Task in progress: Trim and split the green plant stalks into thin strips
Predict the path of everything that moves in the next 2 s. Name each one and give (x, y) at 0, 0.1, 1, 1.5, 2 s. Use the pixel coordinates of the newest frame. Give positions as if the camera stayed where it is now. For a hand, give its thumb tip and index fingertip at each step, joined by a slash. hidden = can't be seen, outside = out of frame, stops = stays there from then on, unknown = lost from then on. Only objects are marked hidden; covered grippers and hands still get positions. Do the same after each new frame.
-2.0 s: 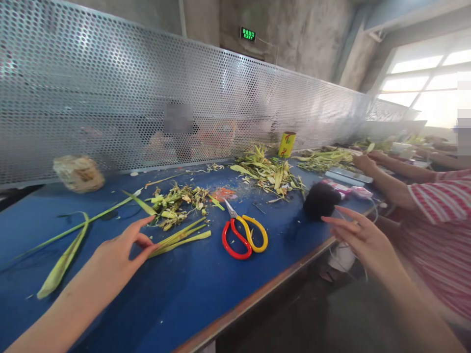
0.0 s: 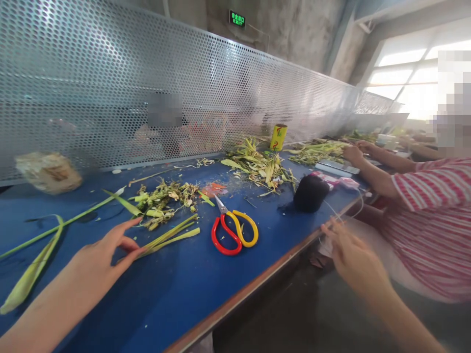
right hand: (340, 240)/(338, 213) (357, 237)/(362, 209) (330, 215)/(327, 189) (327, 222)/(320, 201) (259, 220)/(249, 209)

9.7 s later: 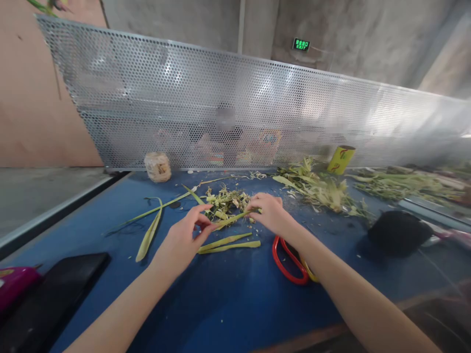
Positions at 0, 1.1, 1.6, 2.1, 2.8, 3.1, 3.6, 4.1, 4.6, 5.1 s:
pale green stalk piece: (231, 220) (245, 186) (230, 192) (233, 210) (230, 211) (227, 214) (224, 219) (226, 221) (227, 216) (227, 215)
pale green stalk piece: (224, 241) (211, 213) (205, 207) (207, 205) (201, 206) (202, 208) (205, 213) (223, 225) (227, 219) (227, 217)
left hand: (214, 225)/(210, 208) (208, 219)/(193, 198) (207, 217)/(199, 205) (201, 213)/(189, 199) (206, 215)/(205, 201) (208, 216)/(208, 201) (207, 217)/(207, 200) (215, 230)/(211, 201) (207, 217)/(204, 197) (213, 225)/(202, 196)
right hand: (248, 213)/(246, 214) (253, 200)/(251, 204) (250, 205)/(245, 207) (254, 201)/(252, 201) (252, 203)/(251, 203) (249, 206)/(248, 206) (244, 214)/(247, 218) (243, 213)/(245, 209) stops

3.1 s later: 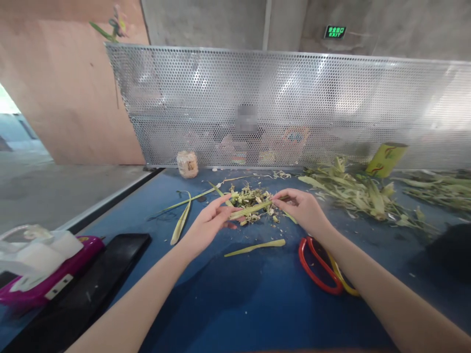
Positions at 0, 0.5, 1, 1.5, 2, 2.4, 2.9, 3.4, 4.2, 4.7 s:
pale green stalk piece: (251, 209) (248, 213) (250, 216) (250, 211) (250, 209) (253, 211) (243, 208) (247, 209) (243, 204) (260, 185)
pale green stalk piece: (227, 201) (229, 206) (245, 220) (247, 214) (248, 212) (252, 214) (244, 212) (249, 211) (245, 208) (257, 191)
left hand: (233, 208)/(232, 195) (232, 209)/(232, 194) (240, 222)/(235, 195) (232, 209)/(229, 190) (238, 216)/(227, 190) (244, 215)/(234, 192) (235, 204)/(228, 191) (240, 207)/(229, 196) (226, 202)/(227, 193) (249, 227)/(240, 204)
right hand: (274, 202)/(272, 203) (268, 210)/(271, 214) (267, 209)/(269, 205) (270, 204)/(273, 203) (269, 206)/(271, 205) (270, 205)/(271, 205) (266, 202)/(261, 204) (269, 203)/(263, 206) (265, 203)/(259, 207) (280, 192)/(273, 194)

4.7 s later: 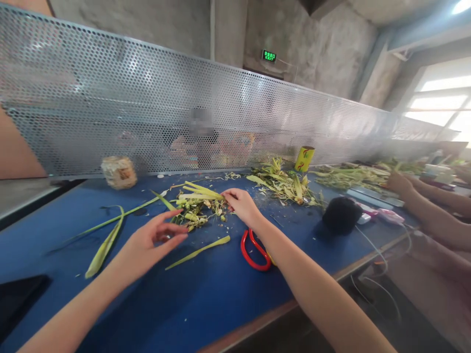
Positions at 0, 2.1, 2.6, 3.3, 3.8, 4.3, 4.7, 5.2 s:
pale green stalk piece: (204, 190) (182, 191) (193, 188) (205, 182) (195, 194) (187, 220) (183, 225) (180, 225)
pale green stalk piece: (200, 197) (178, 195) (189, 189) (201, 182) (190, 199) (185, 223) (182, 228) (179, 227)
tapered pale green stalk piece: (199, 252) (173, 217) (167, 218) (177, 217) (185, 220) (184, 225) (182, 229) (180, 229)
right hand: (224, 195)/(217, 198) (190, 241)/(202, 228) (193, 228)/(206, 222) (198, 220)/(210, 213) (205, 221)/(213, 219) (202, 225)/(207, 227) (200, 230)/(199, 235) (200, 223)/(196, 231)

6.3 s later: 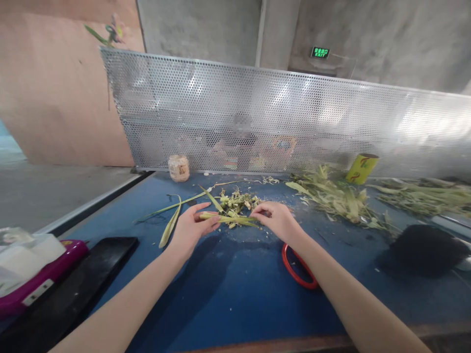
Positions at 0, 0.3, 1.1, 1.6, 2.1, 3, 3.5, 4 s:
pale green stalk piece: (229, 219) (230, 218) (230, 218) (230, 218) (232, 213) (236, 212) (241, 211) (244, 214)
pale green stalk piece: (229, 221) (230, 220) (230, 220) (230, 220) (232, 216) (236, 214) (241, 213) (244, 216)
tapered pale green stalk piece: (229, 223) (230, 222) (230, 221) (230, 221) (232, 218) (236, 216) (241, 215) (244, 219)
left hand: (219, 217)/(212, 204) (220, 217)/(212, 205) (223, 218)/(212, 206) (222, 218)/(211, 206) (223, 214)/(213, 200) (225, 218)/(221, 206) (224, 218)/(224, 210) (229, 222)/(230, 218)
right hand: (253, 215)/(252, 219) (257, 209)/(254, 211) (261, 209)/(258, 207) (272, 207)/(267, 205) (251, 208)/(247, 210) (256, 204)/(255, 207) (254, 207)/(252, 207) (253, 209)/(251, 207)

